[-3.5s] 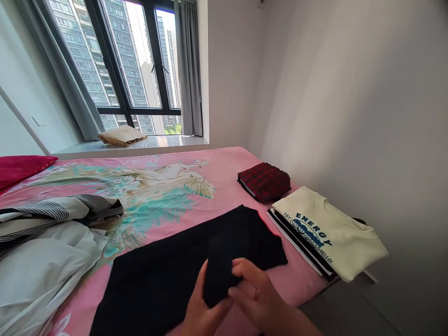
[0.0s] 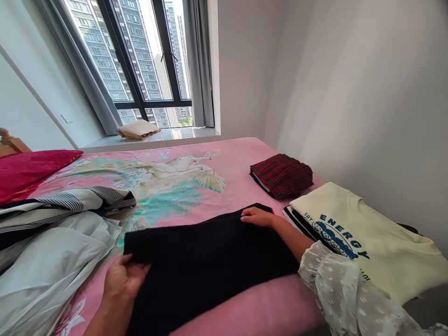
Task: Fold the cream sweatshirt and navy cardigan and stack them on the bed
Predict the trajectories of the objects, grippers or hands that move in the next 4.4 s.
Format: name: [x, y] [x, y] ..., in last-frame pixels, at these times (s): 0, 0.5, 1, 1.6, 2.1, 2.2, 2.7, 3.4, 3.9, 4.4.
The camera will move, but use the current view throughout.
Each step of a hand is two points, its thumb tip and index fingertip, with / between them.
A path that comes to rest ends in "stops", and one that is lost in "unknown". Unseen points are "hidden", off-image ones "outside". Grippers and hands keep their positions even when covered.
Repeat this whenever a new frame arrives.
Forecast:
navy cardigan with red trim: [210, 263] [200, 271] [198, 271] [198, 273] [193, 277] [195, 277] [193, 272] [192, 268] [196, 272] [198, 273]
left hand: [136, 253]/[134, 245] [135, 268]/[127, 262] [140, 247]/[132, 241] [138, 237]/[131, 231] [142, 211]/[136, 201] [141, 223]/[136, 213] [138, 235]/[132, 226] [133, 230]/[126, 220] [143, 272]/[136, 270] unknown
right hand: [241, 220]/[243, 223] [238, 220]/[240, 222] [225, 242]/[226, 218] [209, 252]/[210, 230] [219, 246]/[210, 235] [225, 249]/[216, 237] [226, 254]/[225, 229] [232, 251]/[225, 236] [242, 252]/[232, 233] [245, 219]/[241, 214]

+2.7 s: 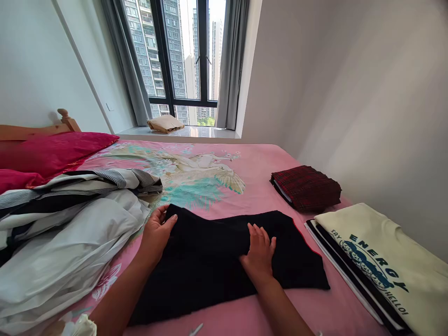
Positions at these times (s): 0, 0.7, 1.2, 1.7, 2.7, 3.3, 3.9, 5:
navy cardigan with red trim: [221, 258] [222, 254] [220, 260] [219, 261] [229, 254] stops
left hand: [179, 214]/[173, 206] [179, 208]/[172, 199] [173, 248]/[166, 245] unknown
right hand: [247, 250]/[249, 226] [255, 248]/[249, 233] [264, 251]/[255, 232] [269, 221]/[263, 215] [251, 244]/[251, 249] [262, 252]/[267, 255] [230, 229]/[227, 220] [244, 234]/[250, 223]

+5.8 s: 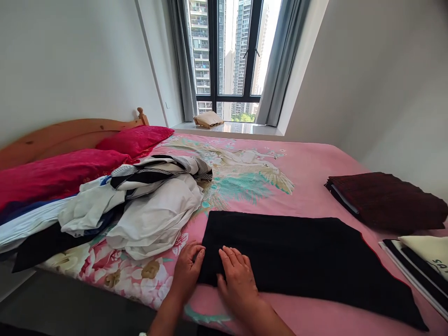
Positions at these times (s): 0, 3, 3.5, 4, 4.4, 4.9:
navy cardigan with red trim: [294, 257] [282, 247] [289, 250] [316, 250] [324, 255] [323, 255]
right hand: [223, 273]/[219, 251] [225, 219]/[227, 209] [229, 217]/[230, 209] [257, 215]/[244, 211] [277, 218]/[262, 213] [299, 213]/[287, 205]

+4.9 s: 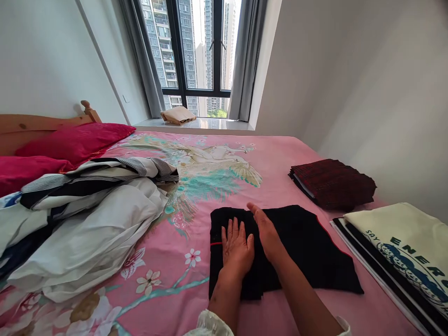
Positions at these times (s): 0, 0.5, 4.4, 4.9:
navy cardigan with red trim: [280, 250] [280, 250] [302, 235] [303, 235]
left hand: [251, 235]/[243, 221] [250, 238]/[245, 221] [301, 228]/[296, 212] [312, 229]/[305, 214]
right hand: [256, 211]/[248, 203] [232, 213]/[229, 209] unknown

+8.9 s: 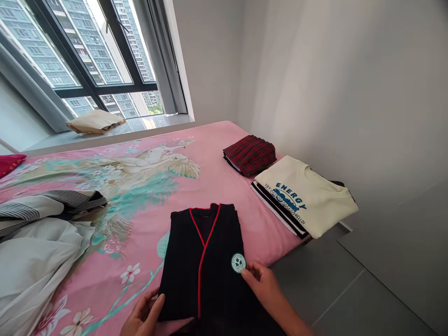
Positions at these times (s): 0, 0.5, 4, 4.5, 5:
navy cardigan with red trim: [203, 263] [200, 267] [312, 182] [317, 182] [314, 185]
left hand: [162, 292]/[160, 286] [171, 250]/[175, 259] [290, 179]/[280, 178] [283, 171]/[271, 170] [277, 170]/[266, 160]
right hand: [241, 268]/[244, 275] [235, 229]/[237, 240] unknown

